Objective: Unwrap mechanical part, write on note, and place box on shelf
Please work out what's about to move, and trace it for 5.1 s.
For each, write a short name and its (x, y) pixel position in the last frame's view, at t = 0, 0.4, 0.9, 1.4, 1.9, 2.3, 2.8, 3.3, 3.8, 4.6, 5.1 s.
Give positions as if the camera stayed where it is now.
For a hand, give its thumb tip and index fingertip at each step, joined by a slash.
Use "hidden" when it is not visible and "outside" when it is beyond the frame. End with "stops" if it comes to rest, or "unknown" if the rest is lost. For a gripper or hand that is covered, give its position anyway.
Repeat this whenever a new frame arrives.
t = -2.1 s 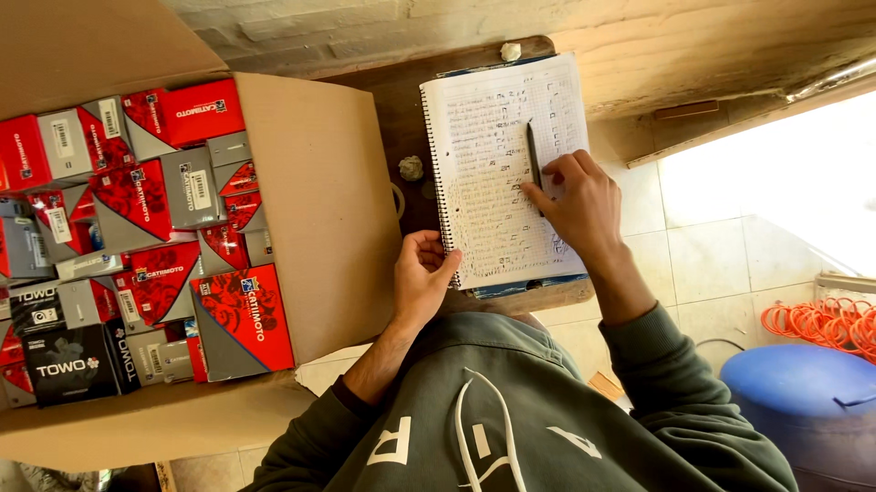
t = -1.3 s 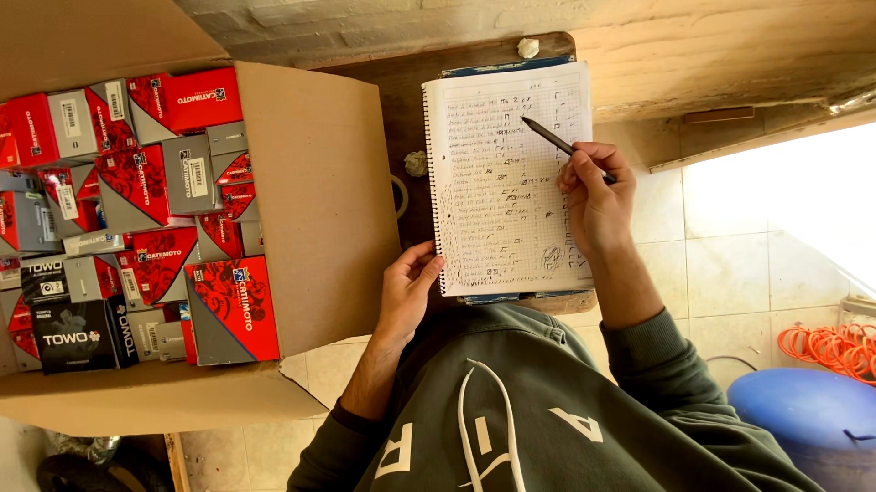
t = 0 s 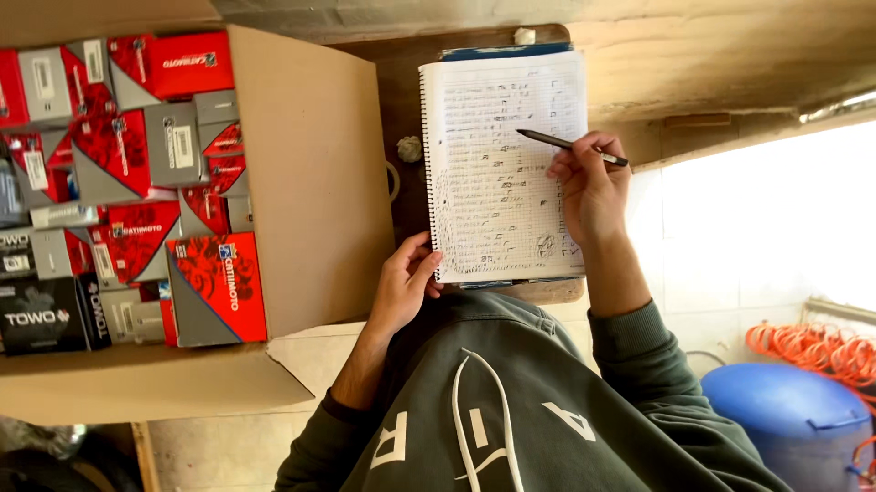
white spiral notebook: (504, 168) (509, 163) (480, 188) (406, 325) (229, 441) (215, 321) (194, 281) (207, 284) (250, 297) (477, 222) (514, 156)
black pen: (572, 148) (578, 155) (665, 153) (472, 245) (260, 372) (264, 299) (243, 284) (255, 329) (300, 345) (580, 241) (595, 140)
left hand: (439, 255)/(437, 235) (453, 228)/(440, 204) (450, 222)/(399, 187) (384, 424)/(318, 381) outside (109, 442)/(68, 385) (24, 373)/(18, 298) (13, 366)/(9, 289) (29, 391)/(18, 308) (366, 273)/(367, 226) (442, 187)/(421, 142)
right hand: (583, 142)/(588, 145) (585, 151)/(568, 141) (666, 163)/(649, 140) (418, 304)/(431, 255) (197, 440)/(200, 402) (184, 342)/(187, 327) (154, 301)/(169, 290) (172, 337)/(194, 334) (233, 339)/(246, 339) (527, 256)/(570, 243) (554, 169)/(576, 133)

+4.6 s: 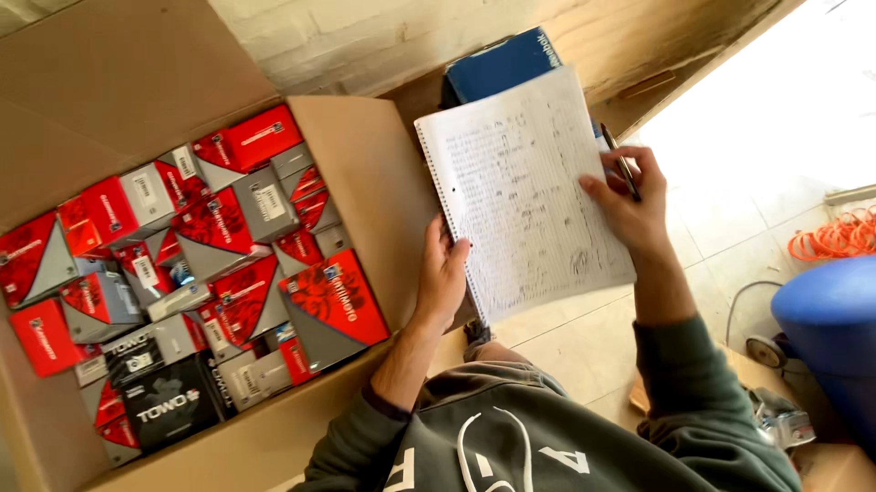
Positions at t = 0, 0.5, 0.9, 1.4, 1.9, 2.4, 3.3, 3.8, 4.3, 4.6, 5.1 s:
white spiral notebook: (523, 194) (528, 137) (549, 128) stops
black pen: (620, 163) (594, 88) (535, 119) stops
black TOWO carburetor box: (171, 405) (171, 405) (171, 405) (171, 405) (171, 405) (181, 401) (159, 408) (111, 408) (187, 352) (282, 300) (324, 286)
left hand: (465, 242)/(449, 209) (491, 166)/(461, 139) (516, 237)/(465, 200) (359, 410)/(365, 397) outside/(179, 477) (94, 444)/(66, 392) (59, 473)/(51, 421) outside (53, 454)/(43, 418) (168, 397)/(159, 365) (245, 336)/(224, 315)
right hand: (586, 185)/(616, 160) (575, 116)/(582, 81) (525, 190)/(522, 119) (362, 369)/(358, 359) (169, 457)/(168, 442) (127, 431)/(187, 373) (108, 453)/(155, 395) outside/(129, 406) (149, 441)/(186, 352) (268, 362)/(284, 286) (340, 326)/(347, 266)

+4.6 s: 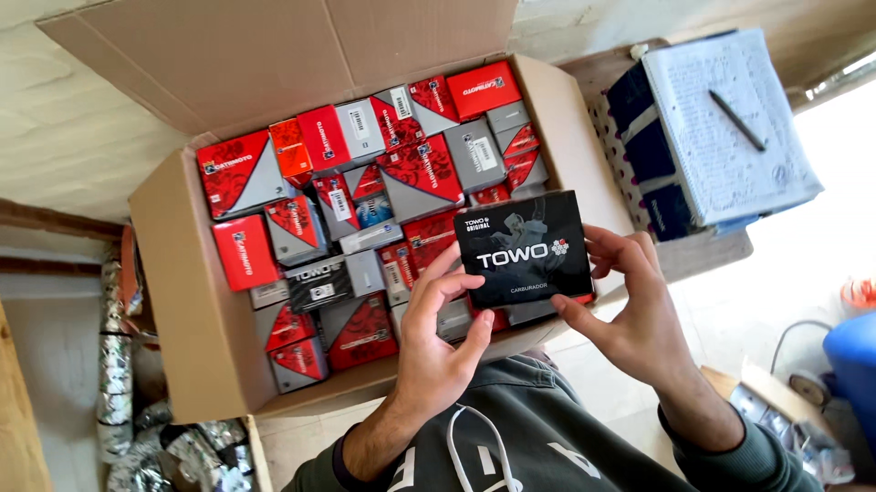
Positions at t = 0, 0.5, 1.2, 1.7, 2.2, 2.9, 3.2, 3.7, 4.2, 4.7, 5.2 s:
black TOWO carburetor box: (523, 250) (546, 242) (543, 241) (537, 243) (537, 241) (554, 238) (547, 243) (530, 245) (542, 245) stops
metal carburetor: hidden hidden hidden hidden hidden (557, 242) (545, 244) (532, 252) stops
clear bubble wrap bag: hidden hidden hidden hidden hidden (556, 237) (544, 239) (531, 246) stops
left hand: (488, 317)/(481, 285) (528, 274)/(505, 252) (540, 290)/(478, 235) (549, 305)/(482, 194) (543, 304)/(485, 197) (562, 290)/(498, 183) (549, 257)/(536, 173) (471, 250)/(499, 195) (493, 215)/(495, 187) (504, 230)/(492, 190) (493, 223)/(489, 195)
right hand: (556, 301)/(582, 230) (593, 281)/(601, 226) (582, 285)/(598, 231) (563, 286)/(534, 222) (559, 287)/(516, 243) (564, 132)/(542, 133) (527, 176)/(531, 146) (559, 244)/(535, 177) (606, 225)/(581, 187) (591, 218)/(559, 184) (580, 259)/(559, 227)

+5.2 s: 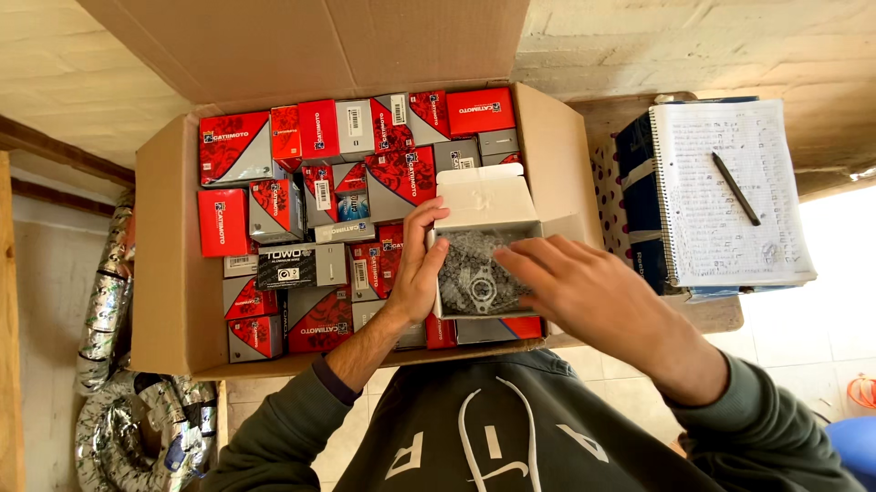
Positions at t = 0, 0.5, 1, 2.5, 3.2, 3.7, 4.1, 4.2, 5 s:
black TOWO carburetor box: (487, 268) (486, 271) (468, 253) (447, 188) stops
metal carburetor: (482, 277) (477, 281) (510, 242) (462, 239) (456, 253) (491, 266) (510, 279) (520, 284) (561, 263)
clear bubble wrap bag: (482, 272) (473, 279) (508, 247) (506, 252) (515, 243) (554, 286) (562, 293) (571, 291) (504, 272)
left hand: (444, 238)/(449, 211) (438, 238)/(446, 212) (422, 219)/(425, 193) (406, 212)/(471, 190) (443, 277)/(439, 205) (443, 259)/(457, 203) (483, 274)/(489, 224) (500, 281)/(493, 224) (392, 251)/(400, 246)
right hand: (518, 290)/(500, 254) (515, 301)/(462, 247) (543, 274)/(499, 214) (586, 230)/(596, 239) (567, 281)/(605, 270) (585, 270)/(561, 276) (551, 264)/(534, 265) (549, 264)/(534, 263) (612, 232)/(598, 222)

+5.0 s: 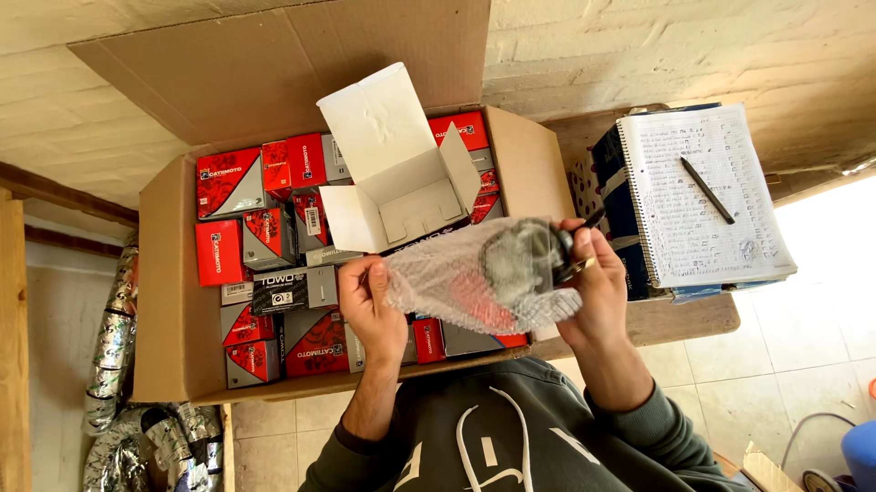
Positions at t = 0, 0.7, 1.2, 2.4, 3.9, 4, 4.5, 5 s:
metal carburetor: (531, 267) (580, 278) (580, 281) (521, 267) (485, 303) (485, 303) (497, 296) (477, 260)
clear bubble wrap bag: (476, 277) (505, 280) (544, 319) (409, 287) stops
left hand: (371, 264)/(379, 260) (444, 271)/(445, 262) (492, 283)/(500, 243) (523, 300)/(515, 202) (455, 308)/(505, 247) (454, 307)/(506, 247) (505, 340)/(491, 240) (462, 284)/(448, 213)
right hand: (575, 233)/(563, 225) (590, 212)/(569, 206) (590, 222)/(567, 221) (565, 208)/(547, 197) (514, 241)/(509, 240) (520, 237)/(511, 240) (531, 271)/(524, 264) (528, 283)/(516, 223)

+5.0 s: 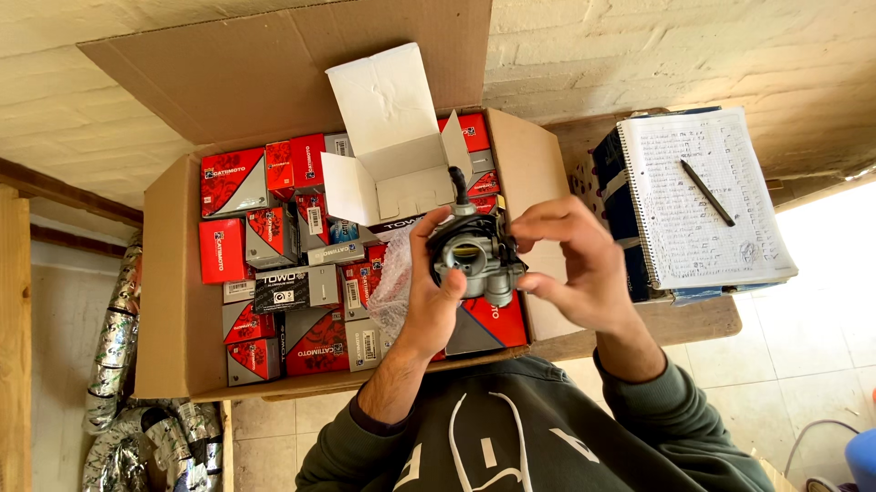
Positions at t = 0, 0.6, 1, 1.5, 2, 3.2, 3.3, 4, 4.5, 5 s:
metal carburetor: (478, 257) (492, 270) (489, 269) (492, 274) (497, 281) stops
left hand: (463, 280)/(450, 212) (473, 283)/(463, 227) (473, 281)/(462, 229) (481, 288)/(460, 210) (486, 289)/(471, 212) (514, 299)/(479, 215) stops
right hand: (528, 278)/(516, 220) (489, 316)/(528, 250) (508, 324)/(533, 237) (530, 298)/(528, 211) (545, 284)/(530, 222) (537, 244)/(522, 226) (538, 244)/(522, 227) (539, 252)/(519, 229) (542, 266)/(522, 233) (538, 294)/(521, 229)

